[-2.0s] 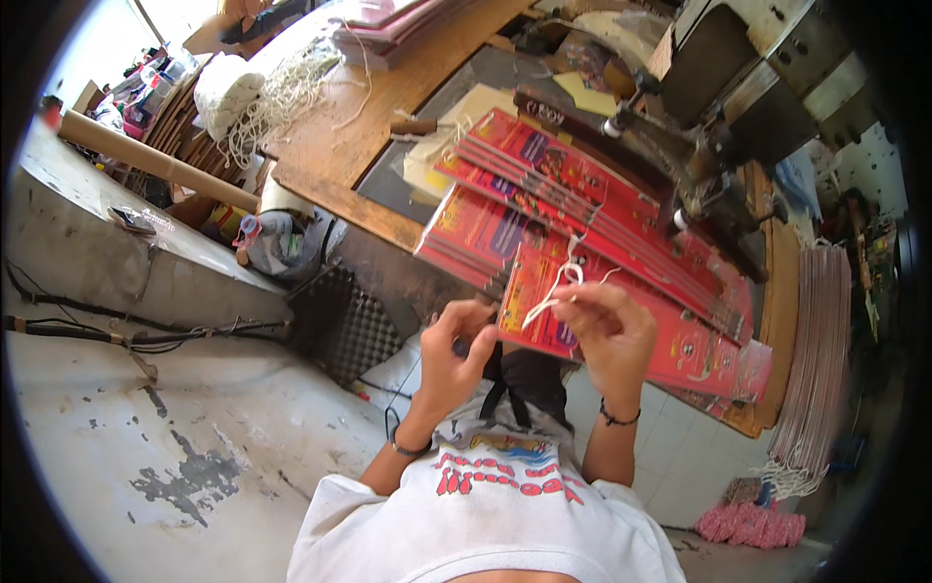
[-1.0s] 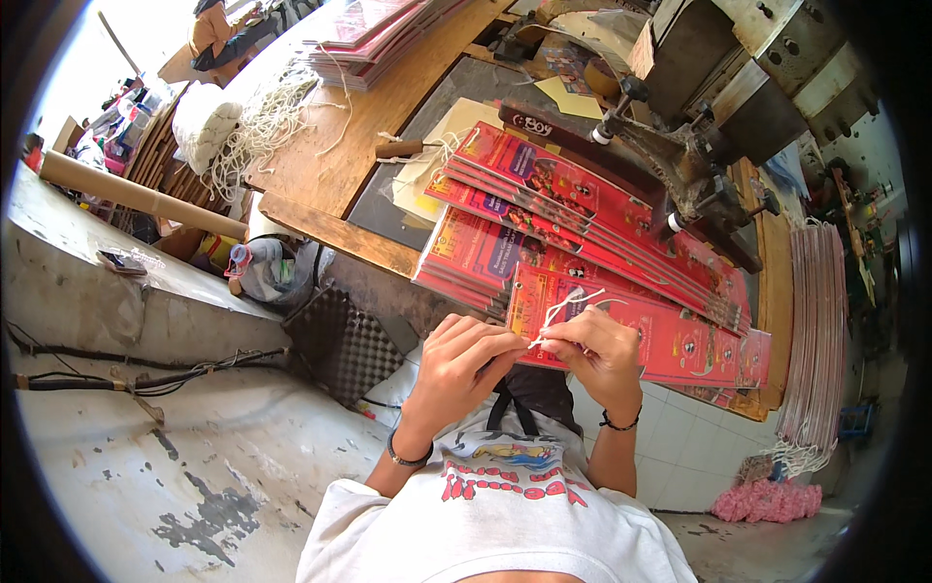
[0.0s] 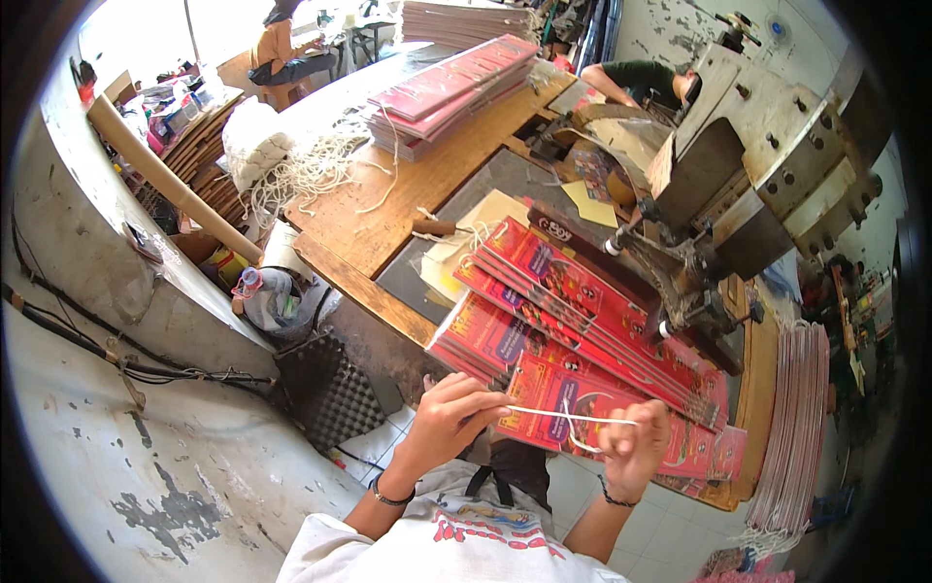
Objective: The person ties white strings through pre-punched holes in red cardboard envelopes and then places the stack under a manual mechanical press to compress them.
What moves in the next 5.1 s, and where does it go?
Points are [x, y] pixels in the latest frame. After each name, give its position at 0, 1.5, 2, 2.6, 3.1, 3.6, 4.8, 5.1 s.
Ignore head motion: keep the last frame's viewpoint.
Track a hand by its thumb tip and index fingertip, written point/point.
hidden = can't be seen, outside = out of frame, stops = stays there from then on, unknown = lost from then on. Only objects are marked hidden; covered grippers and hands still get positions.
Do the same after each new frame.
red printed cardboard envelope: [633, 430] [632, 436] [619, 447] [615, 447] [612, 449] [614, 445] [610, 431] [612, 429]
white string: [580, 418] [555, 379] [521, 363] [513, 370] [499, 378] [502, 408] [503, 396] [511, 387]
left hand: [504, 413]/[507, 401] [499, 431]/[505, 417] [489, 426]/[505, 405] [491, 440]/[506, 420] [491, 438]/[500, 426] [490, 439]/[497, 428] [486, 426]/[502, 420] [485, 415]/[504, 413]
right hand: [642, 424]/[635, 419] [538, 422]/[538, 408] [524, 420]/[523, 400] [520, 430]/[514, 413] [517, 440]/[508, 425] [510, 444]/[502, 427] [519, 449]/[504, 411] [523, 444]/[515, 401]

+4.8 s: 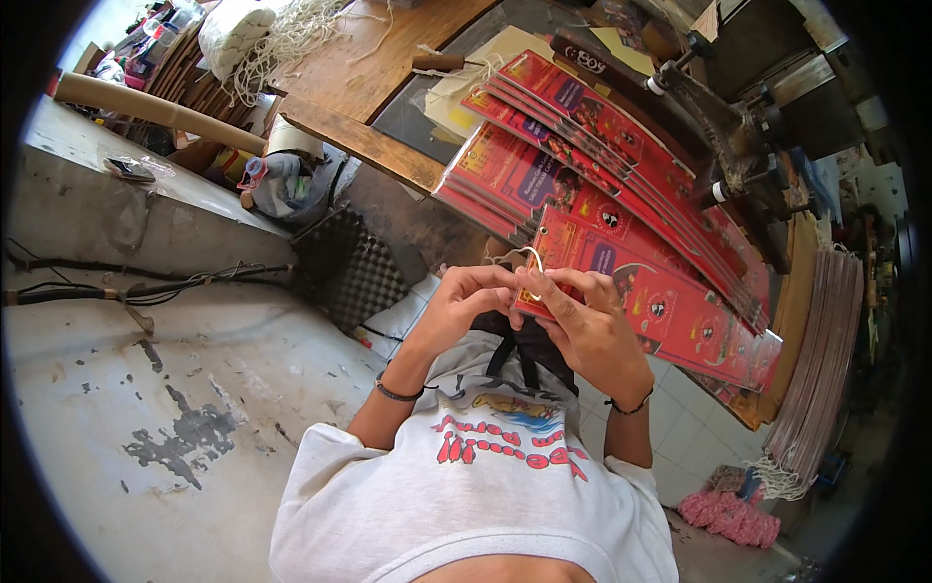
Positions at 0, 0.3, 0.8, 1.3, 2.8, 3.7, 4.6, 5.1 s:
white string: [529, 252] [538, 241] [548, 239] [541, 254] [548, 250] [545, 263] stops
left hand: [508, 289]/[528, 283] [508, 276]/[530, 275] [533, 271]/[531, 278] [530, 267]/[525, 278] [533, 273]/[548, 262] [530, 281]/[542, 277] stops
right hand: [547, 319]/[530, 269] [552, 313]/[543, 257] [552, 314]/[558, 251] [553, 313]/[549, 271] [573, 305]/[556, 261] [560, 309]/[553, 278] [563, 292]/[554, 274] [561, 302]/[549, 273]

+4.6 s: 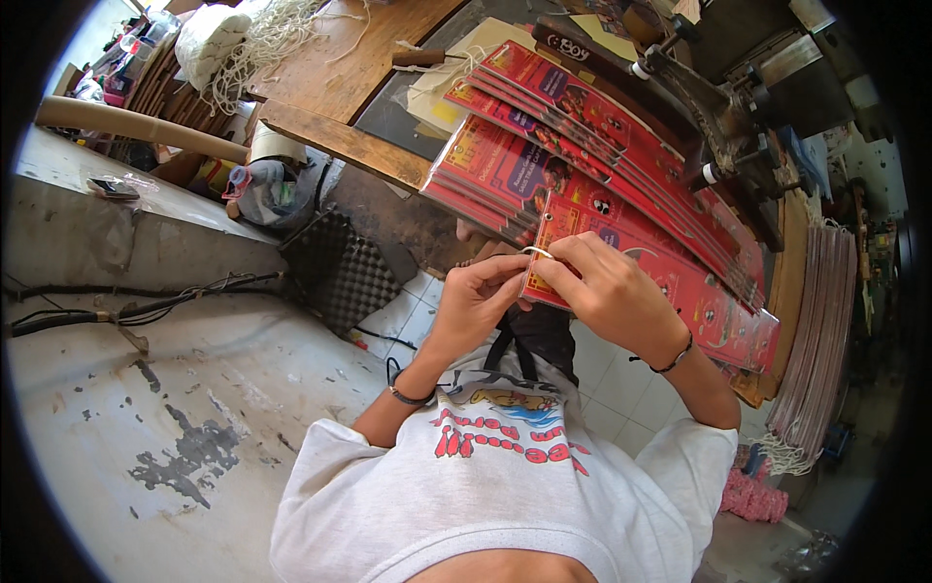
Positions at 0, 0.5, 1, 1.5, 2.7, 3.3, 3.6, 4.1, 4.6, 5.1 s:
right hand: [559, 283]/[549, 266] [558, 293]/[544, 265] [562, 277]/[545, 248] [561, 276]/[538, 250] [558, 291]/[542, 271] [568, 285]/[544, 262] [564, 289]/[543, 264] [559, 294]/[541, 270] [550, 315]/[545, 272] [548, 307]/[546, 256]

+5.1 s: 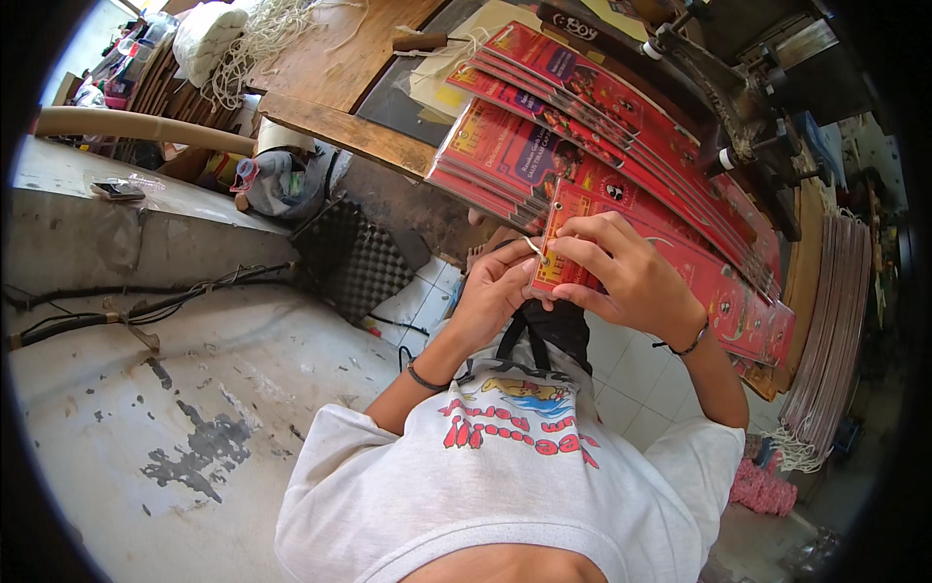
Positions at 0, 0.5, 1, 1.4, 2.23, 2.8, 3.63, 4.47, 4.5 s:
red printed cardboard envelope: [677, 278] [677, 277] [672, 276] [679, 275] [681, 264] [679, 316] stops
white string: [533, 246] [522, 250] [514, 236] [582, 243] [581, 242] [578, 324] [582, 315] [584, 300] [584, 300]
left hand: [526, 260]/[548, 243] [537, 266]/[551, 261] [513, 261]/[517, 260] [497, 253]/[500, 249] [464, 265]/[471, 262] [526, 275]/[541, 264] [543, 267]/[554, 251] [550, 268]/[549, 234] [551, 268]/[551, 235]
right hand: [560, 297]/[557, 244] [547, 278]/[550, 233] [562, 254]/[559, 255] [660, 218]/[640, 243] [668, 186]/[648, 190] [578, 282]/[575, 278] [583, 275]/[583, 260] [574, 263]/[576, 246] [573, 262]/[576, 245]

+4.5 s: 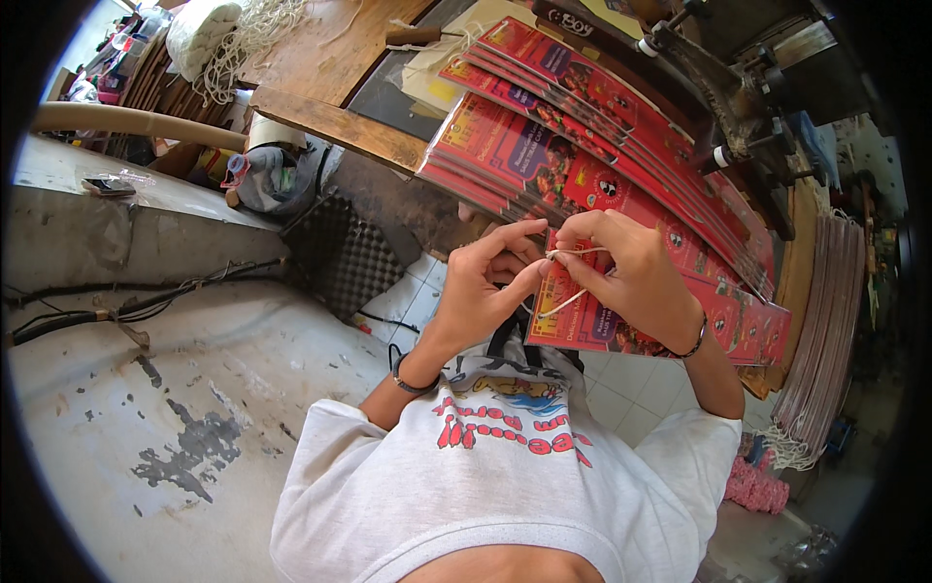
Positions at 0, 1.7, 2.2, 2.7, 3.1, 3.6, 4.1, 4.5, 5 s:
left hand: [543, 264]/[543, 230] [536, 254]/[540, 237] [533, 252]/[538, 238] [533, 257]/[538, 243] [536, 255]/[539, 241] [534, 257]/[538, 243] [535, 260]/[536, 248] [536, 281]/[545, 256] [545, 280]/[554, 252]
right hand: [566, 257]/[569, 240] [562, 254]/[561, 235] [560, 258]/[560, 238] [564, 261]/[561, 241] [558, 258]/[560, 239] [560, 260]/[561, 243] [562, 259]/[567, 241] [577, 272]/[564, 251] [584, 278]/[563, 254]

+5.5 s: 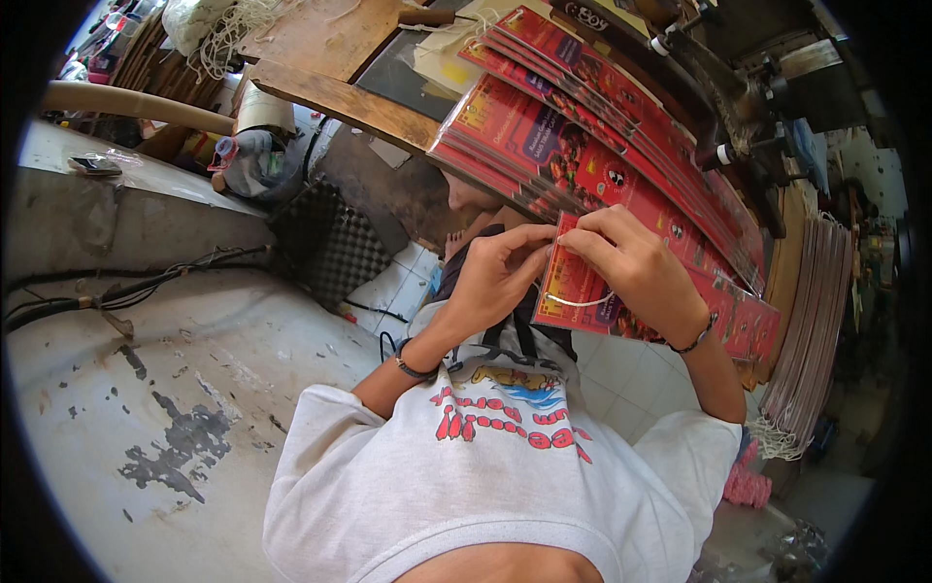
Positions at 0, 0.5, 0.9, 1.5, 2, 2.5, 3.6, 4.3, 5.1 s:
white string: [596, 302] [586, 310] [612, 282] [611, 293] [612, 299] [610, 281] [599, 294] [600, 297] [595, 290]
left hand: [547, 254]/[555, 234] [548, 255]/[550, 239] [547, 260]/[551, 246] [540, 264]/[556, 239] [566, 264]/[565, 250] [564, 238]/[564, 235] [560, 241]/[558, 237] [555, 238]/[554, 236] [553, 237]/[557, 238]
right hand: [591, 260]/[575, 236] [575, 266]/[569, 245] [599, 288]/[602, 253] [562, 351]/[569, 325] [550, 318]/[558, 296] [610, 424]/[604, 414] [584, 273]/[583, 237] [571, 253]/[575, 238] [568, 249]/[570, 232]

